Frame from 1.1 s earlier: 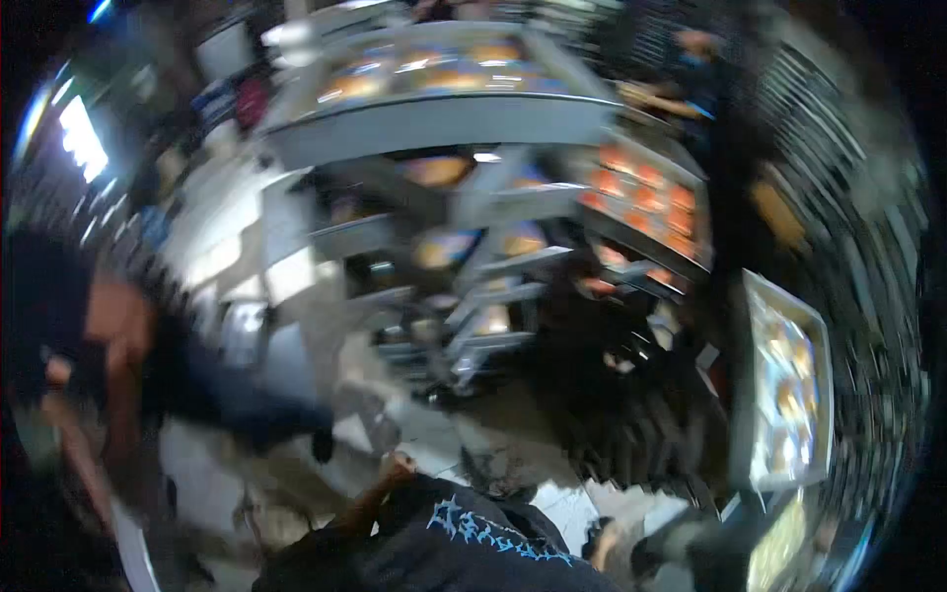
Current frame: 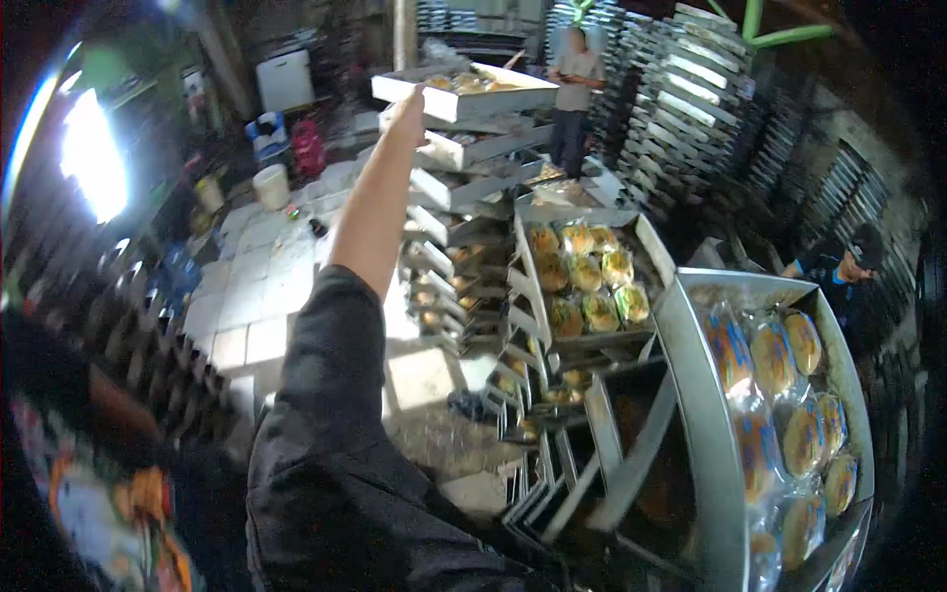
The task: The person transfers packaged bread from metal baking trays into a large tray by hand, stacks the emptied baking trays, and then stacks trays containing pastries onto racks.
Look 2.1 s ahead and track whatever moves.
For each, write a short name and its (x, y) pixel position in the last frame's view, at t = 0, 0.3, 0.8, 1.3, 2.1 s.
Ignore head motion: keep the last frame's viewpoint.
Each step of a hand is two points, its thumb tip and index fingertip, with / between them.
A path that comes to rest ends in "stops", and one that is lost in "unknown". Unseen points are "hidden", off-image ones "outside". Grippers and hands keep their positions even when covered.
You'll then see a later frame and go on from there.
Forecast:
metal baking tray of wrapped golden buns: (465, 89) (462, 81) (483, 109) (595, 207) (606, 232)
left hand: (419, 80)/(409, 98) (439, 70)/(446, 76) (436, 120)/(438, 127) (530, 201)/(537, 196) (567, 177)/(570, 187)
right hand: (569, 511)/(567, 512) (521, 478)/(522, 484) (509, 419)/(513, 428) (503, 427)/(498, 428) (634, 257)/(644, 272)

